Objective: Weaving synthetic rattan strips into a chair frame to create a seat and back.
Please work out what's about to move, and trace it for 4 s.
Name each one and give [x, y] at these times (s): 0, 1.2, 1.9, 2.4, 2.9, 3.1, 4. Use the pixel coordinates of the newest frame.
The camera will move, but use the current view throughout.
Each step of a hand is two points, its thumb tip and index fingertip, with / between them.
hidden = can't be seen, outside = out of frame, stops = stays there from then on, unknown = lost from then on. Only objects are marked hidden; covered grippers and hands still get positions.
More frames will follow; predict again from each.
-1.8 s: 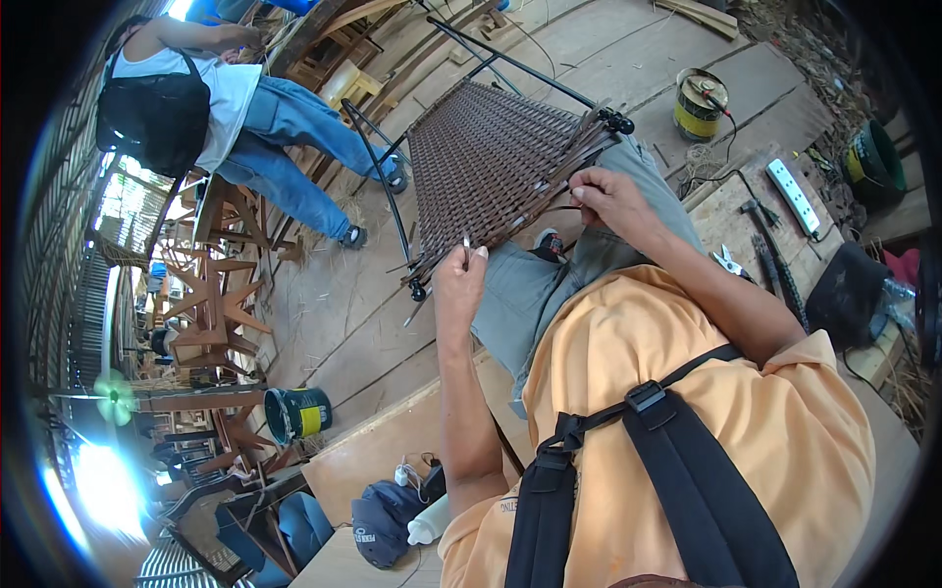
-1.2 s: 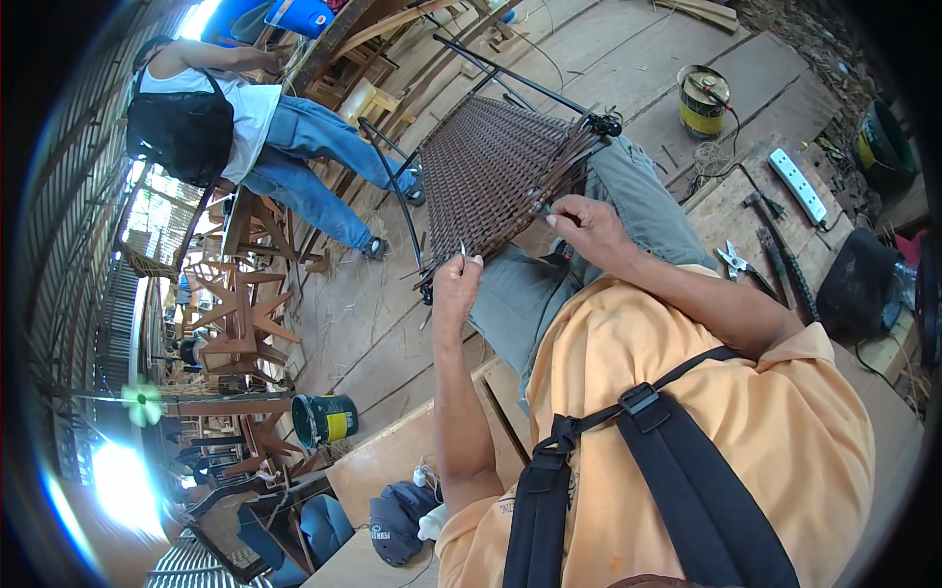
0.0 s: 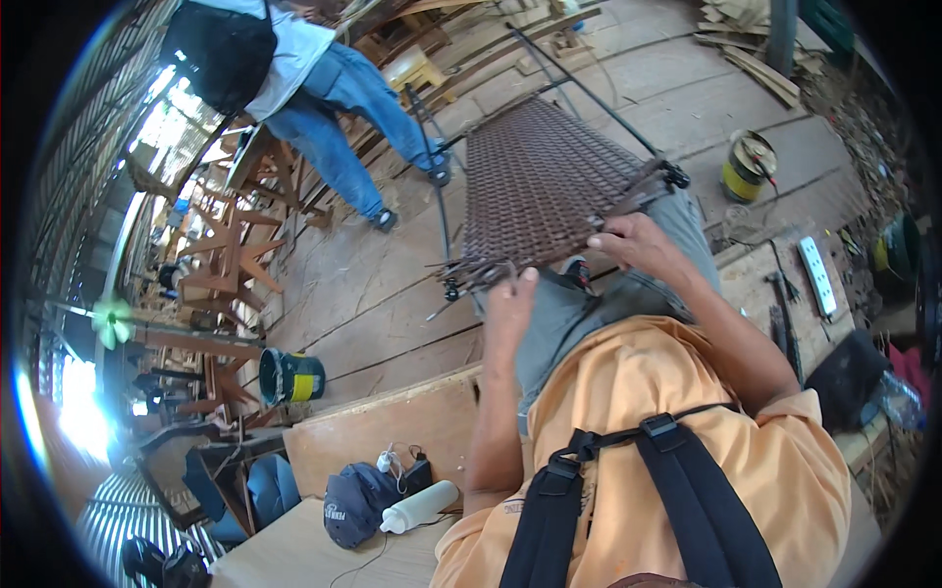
brown woven rattan chair with black metal frame: [542, 184] [534, 176] [504, 182] [495, 179] [511, 168] [508, 166] [492, 142]
small knife with dark handle: [511, 270] [494, 343] hidden hidden hidden hidden hidden
left hand: [528, 267]/[532, 281] [448, 283]/[468, 294] [441, 308]/[457, 313] [438, 312]/[459, 333] [444, 302]/[459, 315] [446, 296]/[462, 309] [441, 273]/[463, 286]
right hand: [594, 233]/[609, 249] [822, 264]/[814, 267] [632, 168]/[631, 166] [597, 160]/[593, 155] [639, 181]/[639, 181] [636, 167]/[634, 161] [611, 145]/[607, 142]

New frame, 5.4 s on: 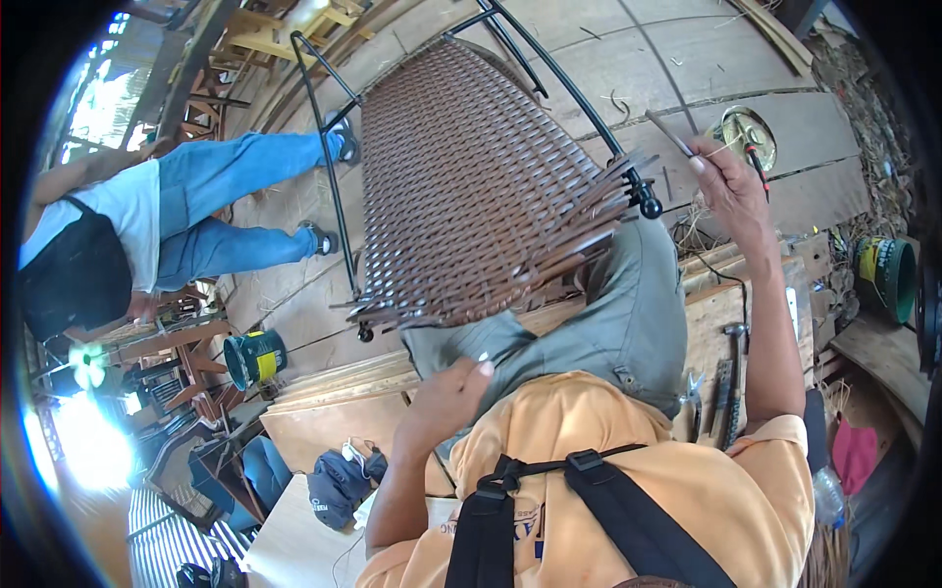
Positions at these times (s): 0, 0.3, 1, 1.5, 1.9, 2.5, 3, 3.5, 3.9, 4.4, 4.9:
brown woven rattan chair with black metal frame: [456, 184] [456, 184] [454, 185] [452, 189] [457, 194] [449, 206] [439, 202] [428, 183] [441, 171] [439, 177] [435, 178]
small knife with dark handle: hidden hidden [468, 308] [484, 307] [482, 299] [462, 338] [442, 295] [453, 300] [414, 307] hidden hidden
metal snips with black handles: [692, 400] [692, 400] [692, 400] [692, 400] [692, 400] [692, 400] [692, 400] [692, 400] [692, 400] [687, 376] [712, 385]
long dark brown rattan strip: [670, 81] [660, 91] [598, 128] [582, 150] [582, 145] [574, 136] [587, 134] [583, 28] [626, 54] [567, 51] [507, 55]
left hand: [477, 367]/[471, 375] [488, 341]/[475, 337] [463, 323]/[440, 327] [480, 321]/[456, 329] [486, 316]/[457, 315] [465, 346]/[435, 345] [457, 322]/[426, 314] [453, 314]/[441, 320] [425, 323]/[414, 327] [396, 335]/[397, 330] [370, 319]/[366, 329]
right hand: [690, 162]/[683, 148] [659, 208]/[654, 197] [575, 253]/[581, 236] [532, 267]/[543, 256] [530, 274]/[557, 263] [505, 280]/[519, 268] [527, 276]/[540, 263] [571, 219]/[613, 195] [596, 252]/[609, 228] [694, 390]/[701, 391] [710, 387]/[717, 382]

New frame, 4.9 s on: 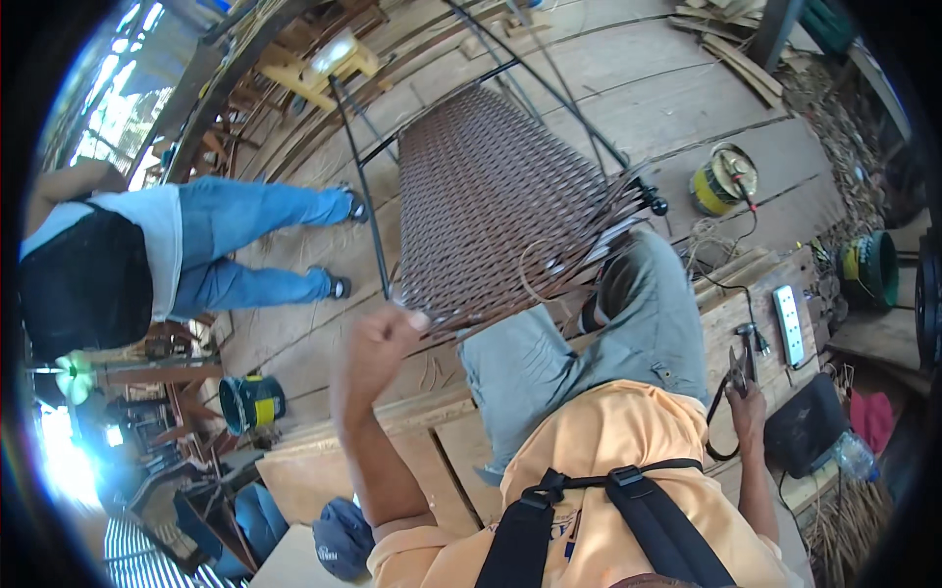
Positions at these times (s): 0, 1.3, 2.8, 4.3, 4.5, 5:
brown woven rattan chair with black metal frame: [486, 198] [477, 207] [469, 234] [478, 254] [476, 255] [481, 233]
small knife with dark handle: hidden [615, 154] [481, 318] [525, 362] [477, 353] [479, 305]
metal snips with black handles: [733, 385] [699, 201] hidden hidden hidden hidden
left hand: [433, 315]/[423, 330] [610, 169]/[598, 169] [474, 332]/[466, 337] [524, 364]/[499, 370] [492, 352]/[469, 351] [485, 318]/[472, 330]
right hand: [731, 389]/[736, 384] [689, 219]/[704, 221] [530, 266]/[538, 263] [529, 299]/[542, 293] [519, 301]/[526, 293] [577, 230]/[569, 218]

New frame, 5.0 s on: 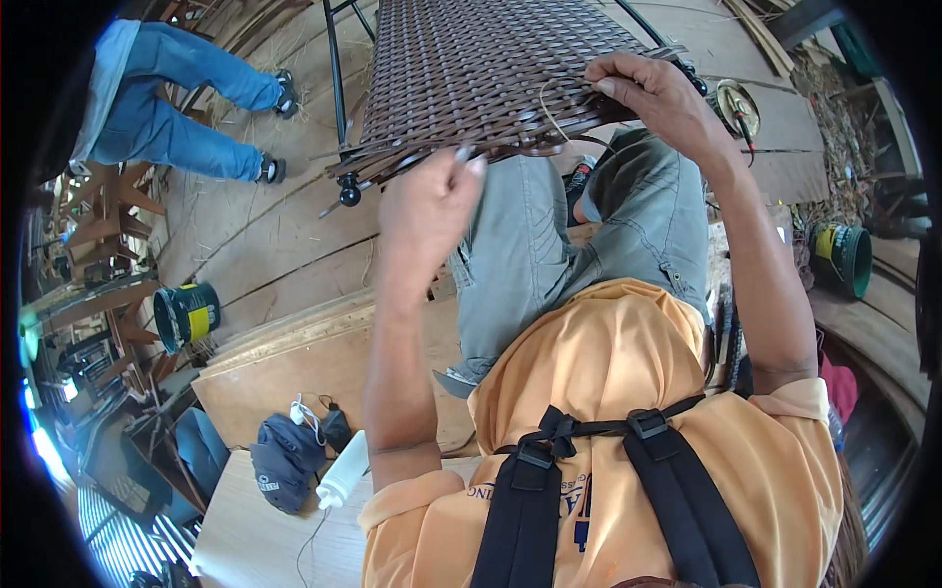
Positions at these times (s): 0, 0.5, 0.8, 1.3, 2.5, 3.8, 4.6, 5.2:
brown woven rattan chair with black metal frame: [478, 71] [490, 49] [495, 42] [514, 41] [504, 29] outside [480, 39] [509, 14]
left hand: [471, 171]/[449, 188] [386, 201]/[379, 226] [349, 184]/[348, 191] [501, 157]/[497, 143] [545, 215]/[545, 158] [380, 153]/[382, 171] [489, 258]/[509, 266] [543, 245]/[557, 244]
right hand: [602, 85]/[591, 73] [565, 114]/[530, 89] [647, 71]/[637, 59] [561, 147]/[554, 125] [607, 201]/[585, 153] [782, 79]/[742, 31] unknown

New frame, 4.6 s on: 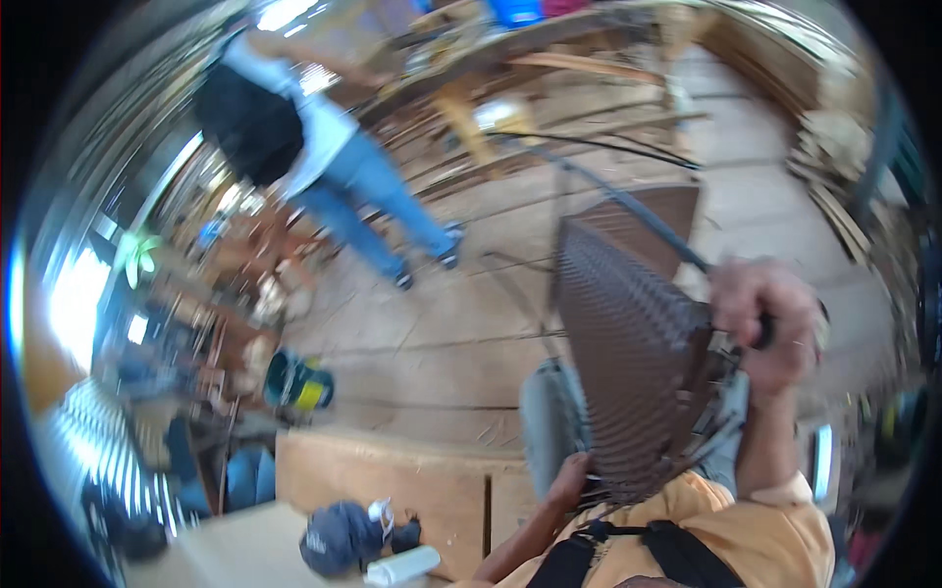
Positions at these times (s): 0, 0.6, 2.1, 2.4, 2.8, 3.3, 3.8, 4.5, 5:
brown woven rattan chair with black metal frame: [633, 316] [652, 295] [696, 312] [712, 378] [709, 374] [692, 350] [689, 339] [664, 357] [693, 320]
small knife with dark handle: hidden hidden hidden [606, 540] [766, 451] hidden hidden hidden hidden
left hand: [595, 451]/[607, 459] [636, 449]/[647, 450] [621, 435]/[622, 427] [584, 531]/[625, 500] [644, 451]/[630, 424] [653, 409]/[635, 374] [636, 382]/[642, 374] [593, 520]/[598, 474] [672, 427]/[665, 376]
right hand: [819, 317]/[731, 313] [532, 223]/[555, 250] [670, 488]/[677, 470] [620, 557]/[629, 526] [748, 465]/[752, 465] [721, 456]/[755, 415] [694, 403]/[695, 385] [662, 486]/[663, 467] [682, 407]/[692, 367]

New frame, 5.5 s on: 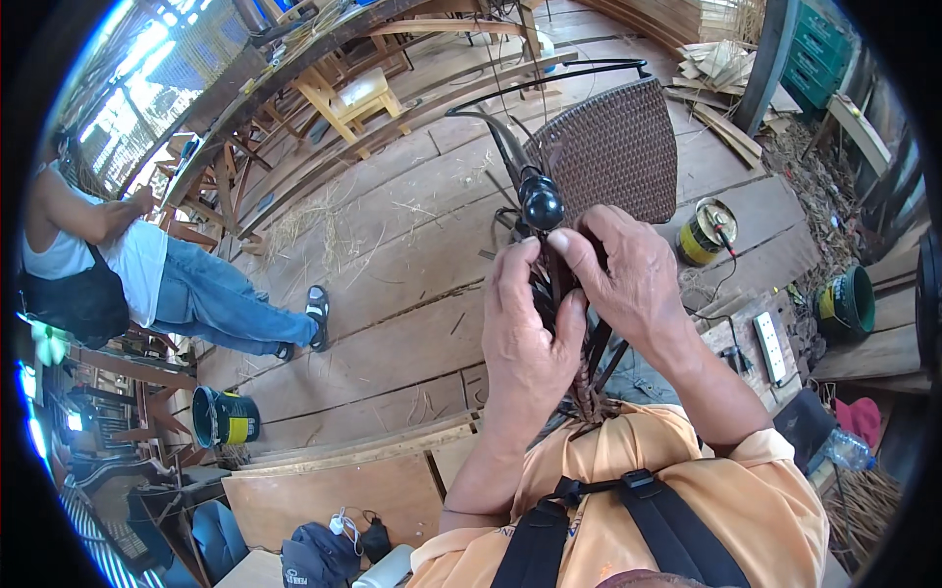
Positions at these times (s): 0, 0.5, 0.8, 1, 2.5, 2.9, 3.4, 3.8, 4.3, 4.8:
brown woven rattan chair with black metal frame: [581, 191] [599, 185] [609, 182] [603, 187] [598, 237] [548, 183] [522, 124] [527, 134] [544, 141] [543, 143]
left hand: [565, 297]/[533, 247] [562, 277]/[530, 266] [525, 272]/[517, 277] [528, 228]/[506, 215] [591, 413]/[574, 386] [528, 324]/[499, 294] [453, 242]/[425, 208] [429, 221]/[410, 207] [396, 169]/[371, 154] [390, 163]/[377, 161]
right hand: [561, 245]/[589, 249] [562, 224]/[571, 210] [548, 210]/[562, 211] [559, 198]/[555, 208] [706, 381]/[710, 377] [657, 322]/[656, 318] [530, 311]/[526, 286] [488, 336]/[481, 270] [486, 328]/[474, 275] [487, 330]/[478, 277]

